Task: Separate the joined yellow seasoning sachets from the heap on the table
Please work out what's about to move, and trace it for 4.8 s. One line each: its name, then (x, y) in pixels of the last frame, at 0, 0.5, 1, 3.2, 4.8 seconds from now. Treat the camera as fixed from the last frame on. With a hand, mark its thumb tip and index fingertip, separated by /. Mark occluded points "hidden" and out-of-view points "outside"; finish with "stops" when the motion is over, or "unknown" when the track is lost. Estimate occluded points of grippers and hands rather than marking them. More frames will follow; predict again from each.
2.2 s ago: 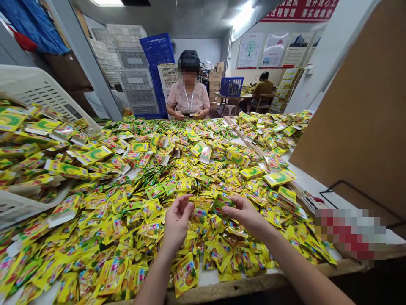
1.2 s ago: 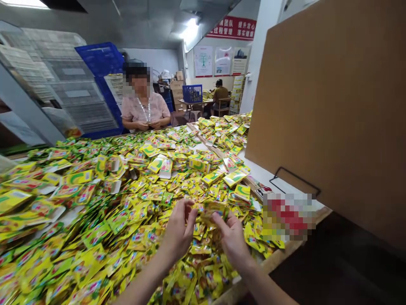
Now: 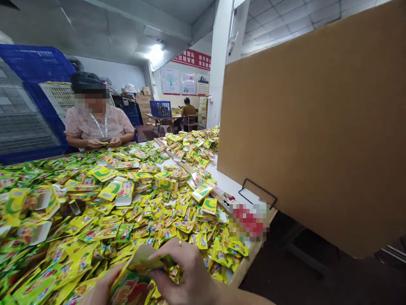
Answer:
green and yellow sachet stack: (162, 261) (157, 258) (136, 272) hidden hidden
small yellow-green carton: hidden hidden outside (160, 175) hidden
right hand: (153, 277)/(143, 267) (134, 283)/(151, 278) (122, 291)/(139, 263) (164, 186)/(166, 184) (162, 208)/(167, 199)

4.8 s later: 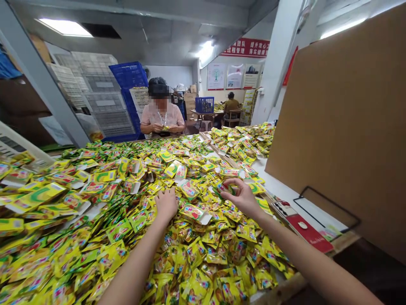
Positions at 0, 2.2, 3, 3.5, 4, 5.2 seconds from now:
green and yellow sachet stack: (223, 189) (234, 232) (230, 234) (217, 235) hidden hidden
small yellow-green carton: (193, 213) (199, 241) (200, 249) (198, 255) (199, 248) (197, 243)
left hand: (177, 198)/(176, 189) (212, 254)/(199, 232) (202, 256)/(195, 239) (204, 258)/(194, 241) (207, 257)/(195, 239) (183, 243)/(185, 240)
right hand: (220, 192)/(223, 186) (226, 240)/(224, 227) (223, 244)/(217, 233) (207, 240)/(210, 228) (205, 244)/(204, 236) (198, 249)/(196, 247)

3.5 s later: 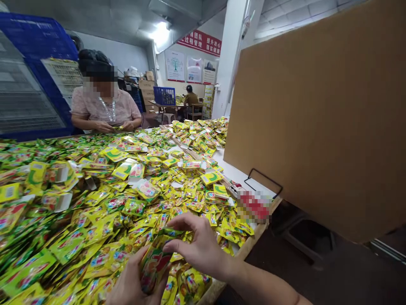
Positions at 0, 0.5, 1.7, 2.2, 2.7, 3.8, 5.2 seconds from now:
small yellow-green carton: (154, 261) (157, 253) (154, 248) (150, 258) hidden hidden hidden
green and yellow sachet stack: hidden hidden hidden hidden hidden (170, 209) (183, 221)
small yellow-green carton: (146, 190) (146, 190) (146, 190) (146, 190) (146, 190) (146, 190) (161, 243)
left hand: (161, 262)/(150, 248) (164, 260)/(149, 246) (133, 256)/(137, 251) (130, 254)/(134, 246) (135, 253)/(117, 234) (150, 208)/(148, 206) (158, 261)/(152, 228)
right hand: (160, 244)/(165, 229) (160, 248)/(159, 240) (150, 257)/(150, 254) (157, 266)/(160, 251) unknown

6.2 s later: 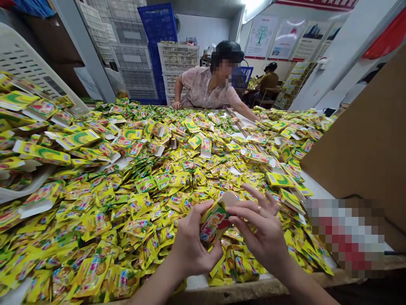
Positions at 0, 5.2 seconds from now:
left hand: (215, 239)/(214, 206) (213, 218)/(207, 202)
right hand: (231, 218)/(225, 214) (272, 158)/(267, 150)

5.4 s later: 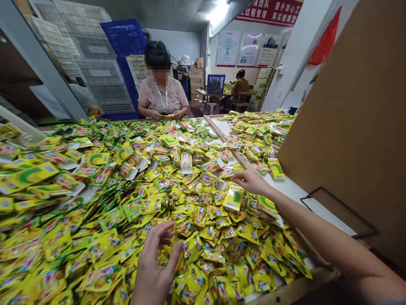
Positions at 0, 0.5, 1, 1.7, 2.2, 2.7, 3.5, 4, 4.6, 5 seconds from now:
green and yellow sachet stack: hidden hidden (227, 220) (202, 235) (293, 243) (266, 237) (212, 253) (205, 244) hidden hidden
small yellow-green carton: (233, 197) (233, 197) (233, 197) (233, 197) (237, 193) (207, 241) (182, 253) (185, 259) (182, 259) (180, 245)
left hand: (177, 243)/(172, 227) (139, 220)/(134, 213) (140, 210)/(137, 203) (198, 236)/(190, 233) (239, 197)/(234, 190) (217, 259)/(200, 221) (190, 257)/(176, 236) (192, 260)/(185, 238) (193, 261)/(184, 238) (178, 253)/(177, 231)
right hand: (229, 184)/(226, 188) (215, 187)/(220, 188) (226, 229)/(225, 216) (215, 226)/(211, 225) (295, 245)/(290, 233) (263, 238)/(262, 226) (212, 253)/(208, 255) (200, 251)/(194, 244) (181, 265)/(182, 260) (192, 243)/(192, 240)

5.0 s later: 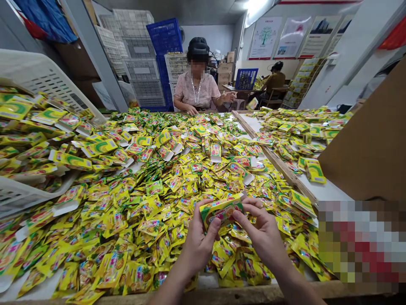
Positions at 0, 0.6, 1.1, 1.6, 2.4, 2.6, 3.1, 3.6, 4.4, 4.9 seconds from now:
small yellow-green carton: (221, 210) (222, 221) (320, 115) hidden hidden hidden hidden hidden hidden hidden
green and yellow sachet stack: hidden hidden hidden hidden (241, 197) (249, 208) (269, 198) (281, 199) hidden hidden
small yellow-green carton: (240, 172) (240, 172) (240, 172) (240, 172) (240, 172) (240, 172) (242, 168) (237, 212) (223, 220) (224, 210)
left hand: (217, 217)/(213, 204) (218, 219)/(216, 219) (221, 219)/(220, 212) (209, 194)/(209, 194) (237, 191)/(231, 189) (246, 203)/(240, 203) (240, 171)/(248, 165) (239, 223)/(238, 198) (230, 230)/(219, 206) (226, 221)/(212, 197)
right hand: (232, 212)/(229, 211) (235, 221)/(245, 197) (308, 137)/(310, 127) (231, 178)/(231, 176) (257, 203)/(254, 193) (260, 202)/(249, 206) (269, 194)/(269, 191) (278, 203)/(282, 196) (238, 209)/(238, 208) (226, 211)/(223, 211)

